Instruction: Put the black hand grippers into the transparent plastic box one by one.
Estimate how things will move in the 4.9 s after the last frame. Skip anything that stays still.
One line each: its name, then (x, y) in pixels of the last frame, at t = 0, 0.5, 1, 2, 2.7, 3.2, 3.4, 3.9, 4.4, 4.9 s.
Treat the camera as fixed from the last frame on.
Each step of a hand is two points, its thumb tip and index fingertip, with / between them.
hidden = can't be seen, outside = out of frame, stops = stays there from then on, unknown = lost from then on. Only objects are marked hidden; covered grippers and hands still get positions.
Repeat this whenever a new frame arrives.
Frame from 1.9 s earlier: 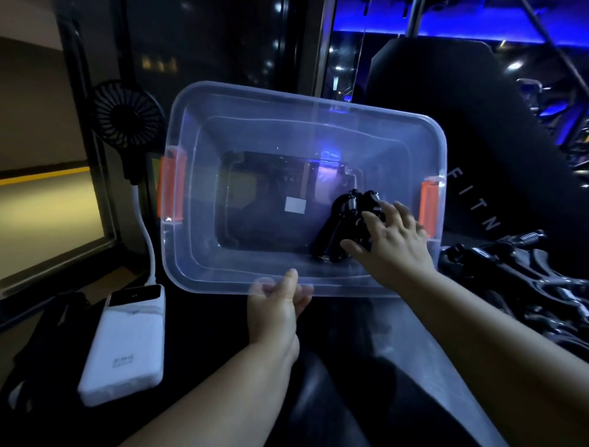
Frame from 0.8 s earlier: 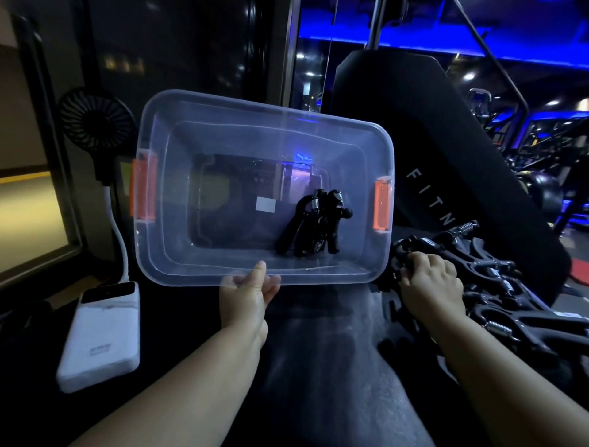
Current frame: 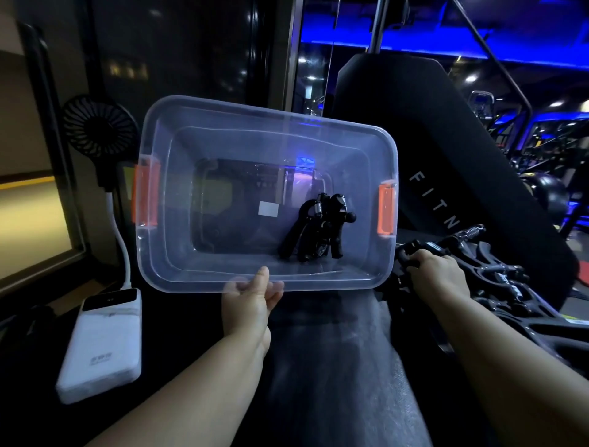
black hand gripper: (405, 278) (401, 289) (390, 317) (371, 336) (367, 349) (361, 346) (360, 347) (383, 311) (379, 308) (379, 305)
right hand: (409, 264)/(409, 257) (415, 283)/(418, 272) (407, 339)/(422, 332) (377, 352)/(375, 316) (385, 370)/(370, 316) (366, 364)/(355, 336) (363, 368)/(357, 340) (385, 307)/(384, 314) (383, 291)/(389, 256) (369, 343)/(368, 267)

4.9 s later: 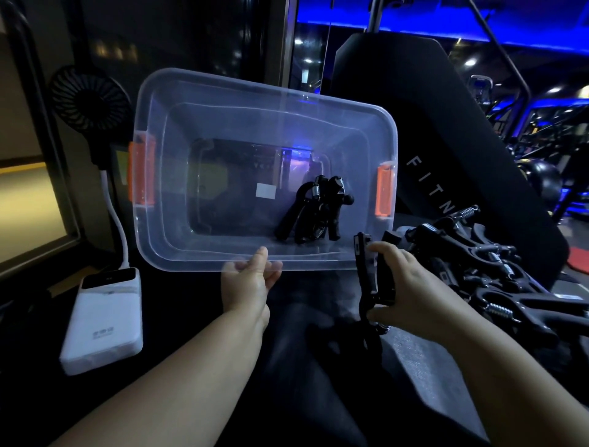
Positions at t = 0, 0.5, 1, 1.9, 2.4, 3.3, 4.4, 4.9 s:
black hand gripper: (375, 281) (356, 250) (287, 204) (279, 209) (290, 202) (300, 200) (314, 211) (314, 211)
right hand: (365, 317)/(365, 245) (348, 291)/(350, 216) (280, 233)/(290, 178) (278, 226)/(284, 187) (277, 239)/(267, 227) (288, 235)/(293, 231) (330, 228)/(328, 226) (407, 270)/(412, 261)

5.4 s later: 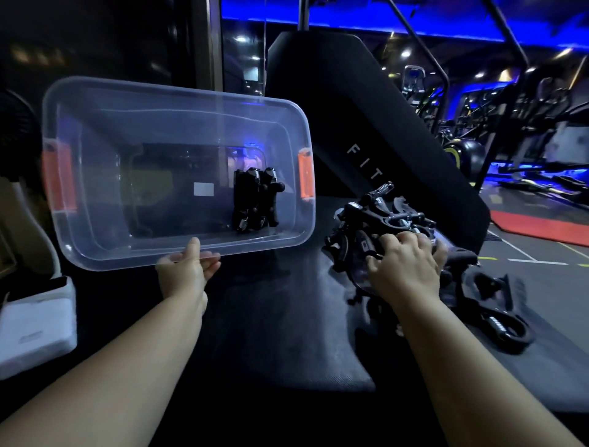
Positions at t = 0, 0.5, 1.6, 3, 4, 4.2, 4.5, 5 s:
transparent plastic box with orange latches: (186, 175) (186, 177) (190, 177) (196, 181) (203, 183) stops
black hand gripper: (434, 260) (432, 262) (291, 219) (276, 200) (249, 210) (247, 209) (245, 215) (246, 210)
left hand: (194, 239)/(191, 246) (200, 242)/(201, 247) (225, 241)/(220, 250) (227, 255)/(226, 255) (231, 250)/(229, 255) (231, 250)/(227, 254) (228, 245)/(229, 254) (225, 247)/(229, 256)
right hand: (370, 252)/(382, 242) (380, 268)/(395, 249) (284, 204)/(292, 184) (271, 192)/(276, 150) (254, 198)/(252, 190) (253, 194)/(252, 187) (240, 208)/(232, 201) (239, 214)/(242, 211)

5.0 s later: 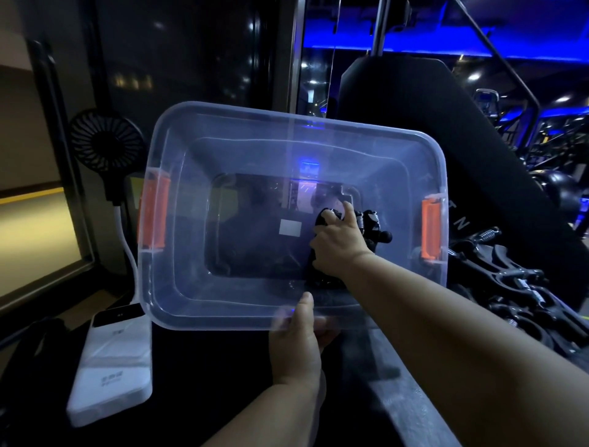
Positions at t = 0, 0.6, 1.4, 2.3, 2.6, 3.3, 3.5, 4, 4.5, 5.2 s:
black hand gripper: hidden hidden outside outside outside outside outside outside (529, 443) (469, 382)
left hand: (309, 294)/(314, 306) (309, 293)/(310, 307) (333, 294)/(330, 302) (332, 295)/(329, 304) (333, 295)/(330, 305) (332, 295)/(330, 305) (331, 294)/(330, 304) (330, 294)/(326, 303) (330, 294)/(326, 304) (326, 289)/(326, 306)
right hand: (316, 250)/(316, 246) (322, 253)/(323, 227) (498, 329)/(500, 312) (498, 353)/(521, 334) (529, 342)/(544, 333) (520, 351)/(545, 335) (511, 342)/(531, 321) (470, 321)/(472, 291) (431, 323)/(452, 319) (420, 343)/(452, 273)

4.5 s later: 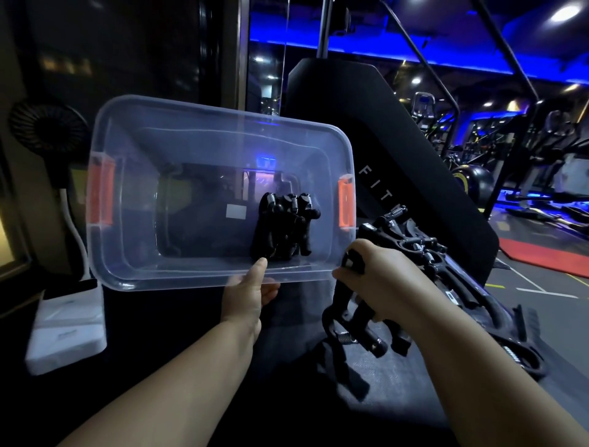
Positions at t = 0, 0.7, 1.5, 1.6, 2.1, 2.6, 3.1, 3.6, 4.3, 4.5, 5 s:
black hand gripper: (354, 309) (336, 289) (327, 294) (324, 290) (291, 239) (259, 222) (252, 228) stops
left hand: (265, 258)/(263, 268) (261, 254)/(262, 269) (242, 264)/(241, 273) (241, 263)/(240, 272) (234, 264)/(237, 278) (238, 264)/(242, 274) stops
right hand: (331, 267)/(347, 264) (330, 287)/(350, 232) (333, 311)/(371, 236) (328, 306)/(367, 232) (299, 251)/(323, 180) (266, 238)/(271, 182) (253, 241)/(262, 192) (255, 232)/(258, 199) (238, 254)/(243, 233) (238, 254)/(243, 232) (230, 238)/(234, 218)

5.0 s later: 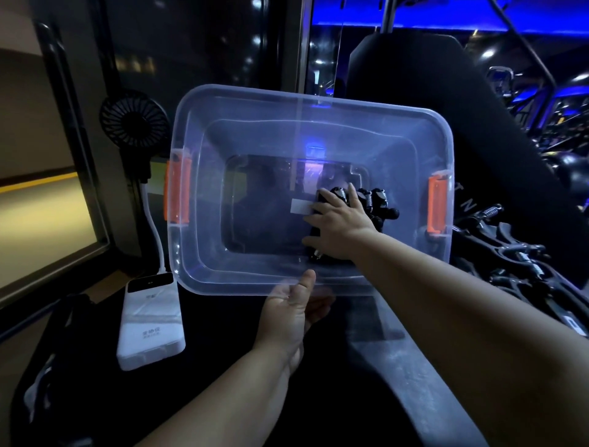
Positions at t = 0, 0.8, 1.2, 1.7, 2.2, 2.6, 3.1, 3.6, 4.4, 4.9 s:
black hand gripper: (536, 336) (536, 336) (536, 336) (531, 340) (506, 325) (512, 323) (498, 338) (483, 322) (433, 258) (343, 220)
right hand: (300, 237)/(303, 215) (463, 278)/(461, 271) (460, 312)/(489, 292) (451, 328)/(491, 299) (448, 304)/(488, 265) (478, 307)/(471, 262) (470, 289)/(469, 270) (457, 282)/(477, 252) (421, 234)/(439, 204) (338, 202)/(345, 170)

